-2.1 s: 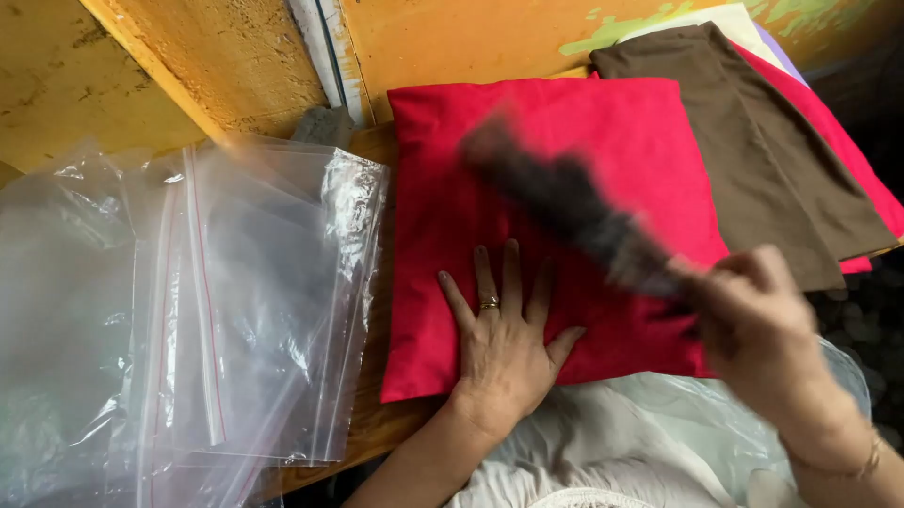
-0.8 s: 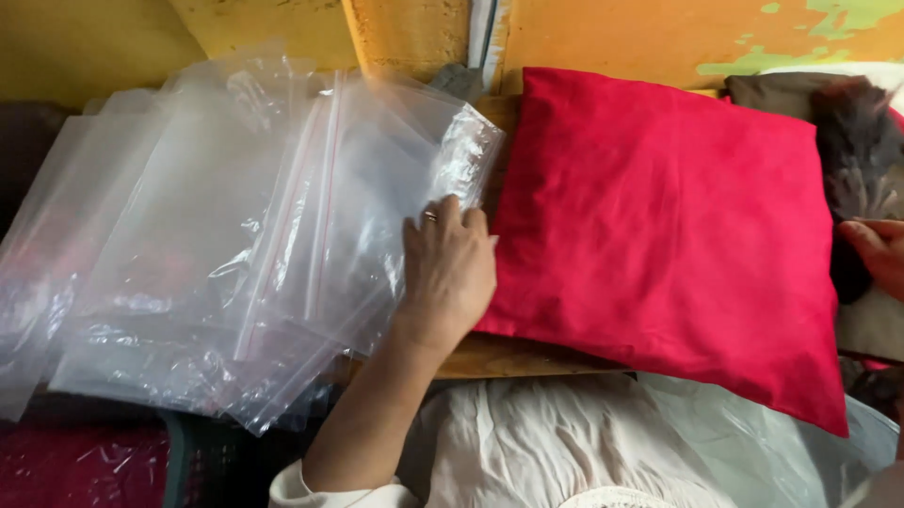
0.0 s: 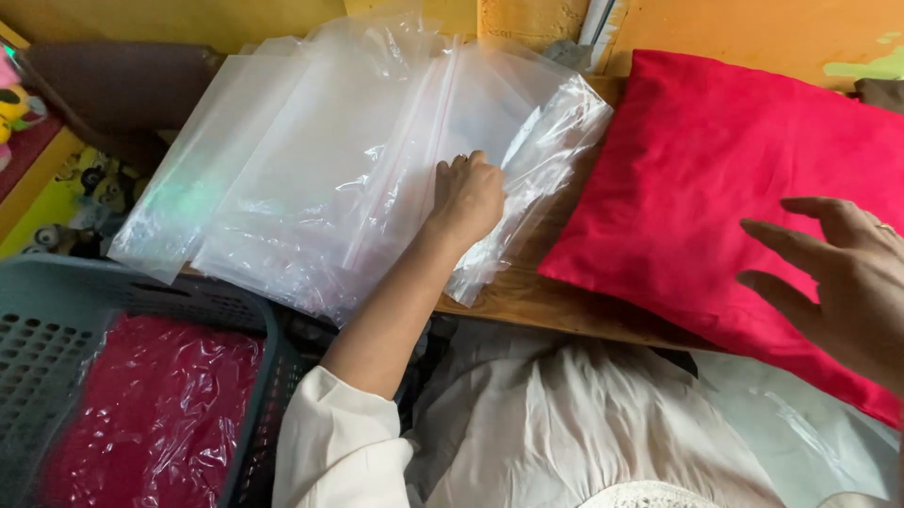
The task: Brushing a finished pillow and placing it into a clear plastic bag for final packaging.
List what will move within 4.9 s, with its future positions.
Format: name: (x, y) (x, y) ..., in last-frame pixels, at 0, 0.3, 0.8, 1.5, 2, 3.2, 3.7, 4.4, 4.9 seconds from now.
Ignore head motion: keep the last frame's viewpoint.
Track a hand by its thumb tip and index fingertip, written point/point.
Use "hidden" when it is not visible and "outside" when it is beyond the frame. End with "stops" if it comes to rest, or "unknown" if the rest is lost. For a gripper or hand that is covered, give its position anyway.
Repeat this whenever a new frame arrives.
red pillow: (749, 205) (749, 205) (749, 205) (749, 205) (749, 205) (749, 205) (739, 221) (772, 263) (707, 280)
clear plastic zip bag: (480, 162) (504, 157) (544, 151) (529, 52) hidden (540, 68) (533, 70) (512, 73) (513, 73)
left hand: (495, 190)/(490, 197) (494, 135)/(470, 168) (519, 78)/(533, 80) (521, 209)/(487, 167) (500, 206)/(476, 134) (649, 217)/(600, 147) (572, 140)/(572, 130) (562, 154)/(605, 80) (573, 200)/(647, 146)
right hand: (746, 277)/(746, 221) (694, 263)/(684, 211) (525, 231)/(523, 130) outside unknown

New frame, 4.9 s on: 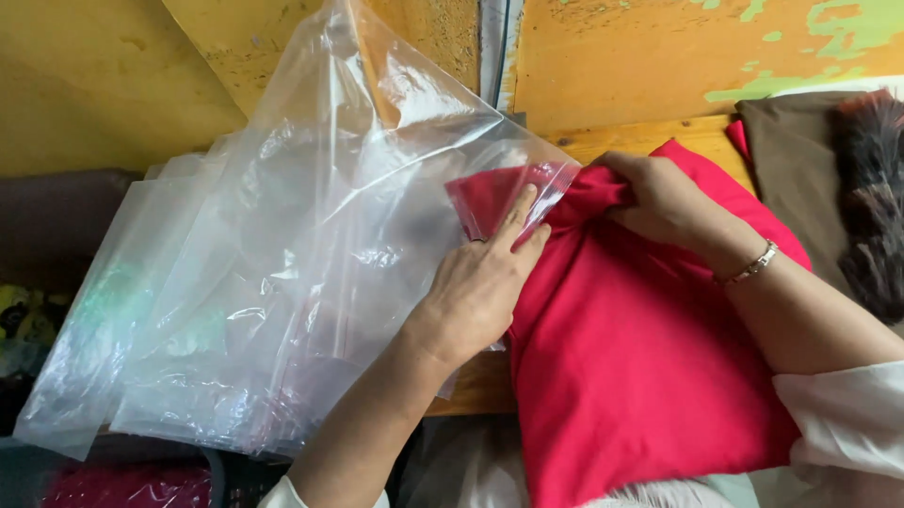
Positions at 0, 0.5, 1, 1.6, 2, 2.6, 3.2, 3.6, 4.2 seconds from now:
red pillow: (643, 325) (645, 314) (657, 268) (664, 240) (625, 237) (628, 260) (636, 279) (620, 281) (619, 292)
clear plastic zip bag: (395, 190) (417, 200) (427, 224) (414, 232) (393, 240) (393, 225) (401, 216) (390, 232) (391, 196)
left hand: (488, 290)/(546, 226) (490, 292)/(485, 264) (517, 338)/(507, 320) (539, 345)/(542, 327) (573, 328)/(542, 280) (560, 154)/(520, 124) (586, 162)/(547, 142) (566, 146)/(544, 140) (643, 166)/(641, 162)
right hand: (607, 219)/(588, 173) (619, 195)/(604, 160) (633, 177)/(639, 129) (573, 281)/(565, 259) (563, 322)/(523, 279) (634, 197)/(652, 142) (610, 235)/(629, 232) (606, 216)/(626, 176) (596, 215)/(615, 212)

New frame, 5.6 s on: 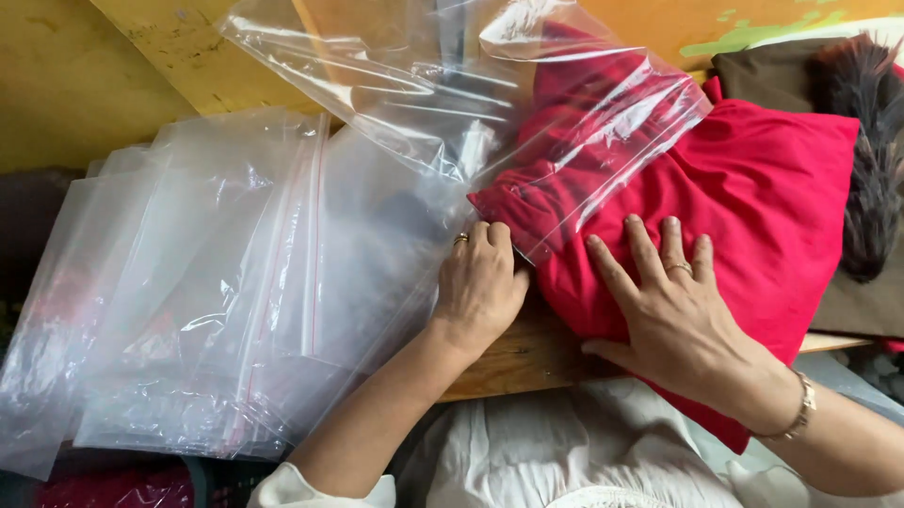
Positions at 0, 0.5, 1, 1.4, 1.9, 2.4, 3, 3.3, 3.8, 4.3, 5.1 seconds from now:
red pillow: (671, 205) (639, 172) (645, 186) (626, 206) (595, 260) (557, 268) (551, 257) (534, 243) (512, 198) (569, 229) (526, 195)
clear plastic zip bag: (487, 113) (452, 144) (449, 152) (454, 181) (434, 197) (432, 202) (440, 211) (444, 213) (430, 187) (504, 212) (512, 194)
left hand: (511, 270)/(503, 251) (571, 307)/(568, 308) (619, 220)/(570, 200) (521, 262)/(529, 263) (664, 144)/(630, 87) (641, 153)/(634, 123) (633, 202)/(608, 133) (592, 249)/(586, 162) (645, 233)/(626, 145) (757, 145)/(706, 127) (761, 171)/(744, 175)
right hand: (592, 344)/(593, 236) (612, 220)/(623, 208) (684, 253)/(641, 194) (728, 144)/(772, 62) (712, 269)/(712, 143) (641, 280)/(630, 262) (662, 319)/(667, 210) (640, 364)/(626, 281) (604, 232)/(614, 206) (676, 323)/(676, 298) (612, 310)/(619, 271)

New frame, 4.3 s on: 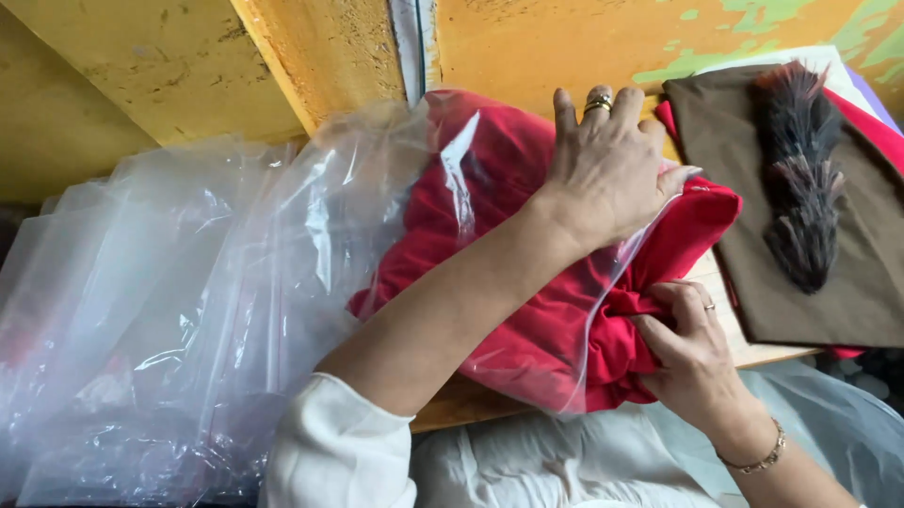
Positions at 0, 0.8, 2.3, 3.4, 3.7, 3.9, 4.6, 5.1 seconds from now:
red pillow: (530, 254) (489, 222) (520, 232) (448, 221) (467, 236) (467, 238) (463, 248) (464, 256)
clear plastic zip bag: (466, 240) (474, 221) (569, 257) (484, 242) (506, 245) (498, 247) (494, 255) (490, 262)
left hand: (693, 172)/(649, 155) (703, 194)/(689, 197) (651, 285)/(633, 181) (636, 290)/(618, 192) (604, 272)/(576, 179) (591, 287)/(576, 198) (614, 269)/(574, 210) (637, 243)/(633, 191)
right hand: (636, 342)/(634, 318) (577, 331)/(581, 292) (619, 327)/(606, 236) (585, 340)/(593, 273) (599, 342)/(622, 245) (600, 317)/(626, 228) (607, 245)/(617, 207) (626, 226)/(619, 205)

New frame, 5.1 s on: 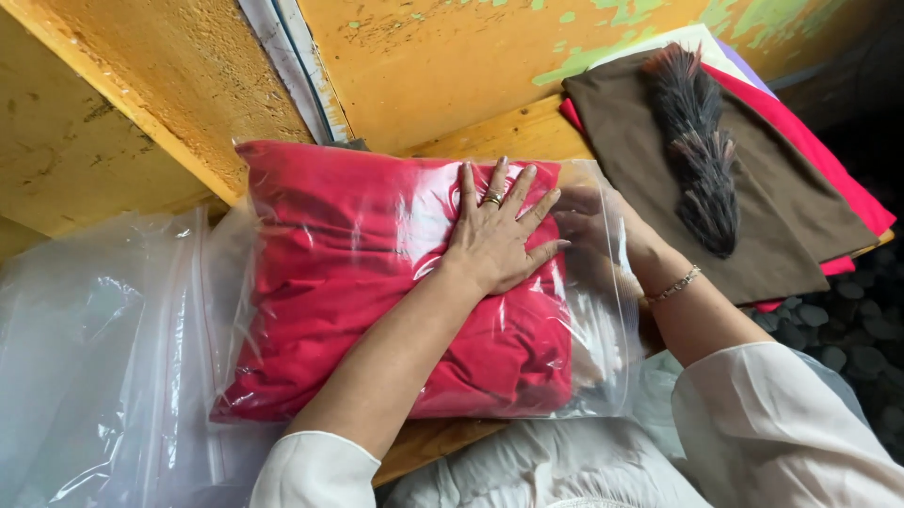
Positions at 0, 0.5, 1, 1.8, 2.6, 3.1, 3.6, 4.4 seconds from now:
clear plastic zip bag: (431, 289) (422, 289) (419, 287) (418, 287) (410, 293) stops
left hand: (565, 244)/(554, 193) (565, 247)/(549, 200) (563, 246)/(549, 194) (521, 184)/(528, 164) (571, 158)/(560, 154) (561, 144)/(557, 140) (563, 148)/(561, 137) (569, 142)/(569, 139)
right hand: (553, 229)/(545, 208) (582, 319)/(575, 333) (637, 413)/(622, 421) (604, 410)/(624, 403) (601, 422)/(621, 402) (621, 406)/(634, 403) (551, 154)/(558, 152) (557, 151)/(563, 150)

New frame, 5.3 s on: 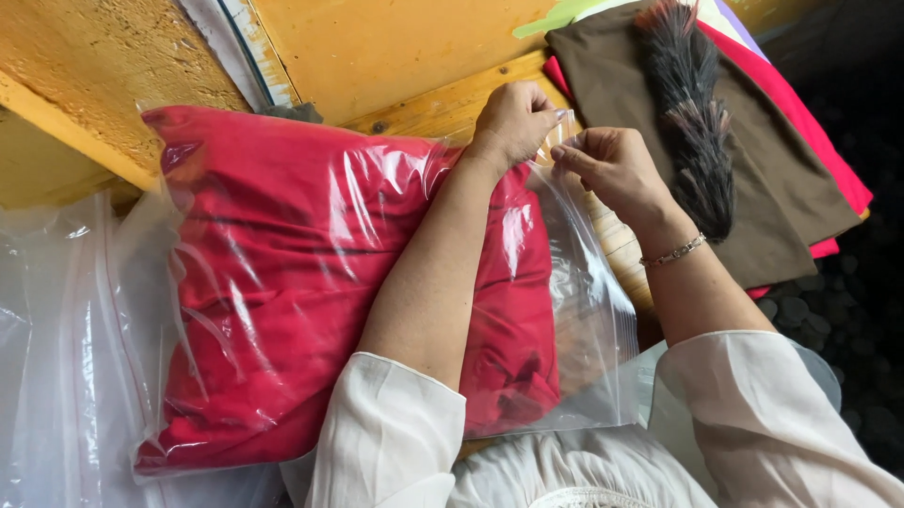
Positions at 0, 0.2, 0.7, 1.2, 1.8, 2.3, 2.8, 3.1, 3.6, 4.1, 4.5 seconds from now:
red pillow: (353, 289) (353, 289) (359, 287) (338, 279) (361, 273) stops
clear plastic zip bag: (381, 289) (384, 290) (382, 287) (356, 271) (376, 256) (373, 262) (374, 271) stops
left hand: (561, 110)/(547, 121) (563, 108)/(546, 118) (550, 83)/(529, 96) (489, 49)/(487, 40) (582, 206)/(547, 184) (555, 246)/(547, 202) (553, 250)/(550, 203) (552, 249)/(550, 203) (547, 247)/(548, 202) (545, 248)/(549, 202) (552, 248)/(555, 198)
right hand: (551, 150)/(556, 167) (553, 178)/(560, 195) (561, 244)/(568, 258) (578, 319)/(592, 283) (586, 318)/(592, 308) (601, 324)/(598, 310) (593, 329)/(592, 318) (598, 264)/(581, 248) (583, 267)/(559, 245) (627, 365)/(599, 336) (639, 383)/(602, 345)

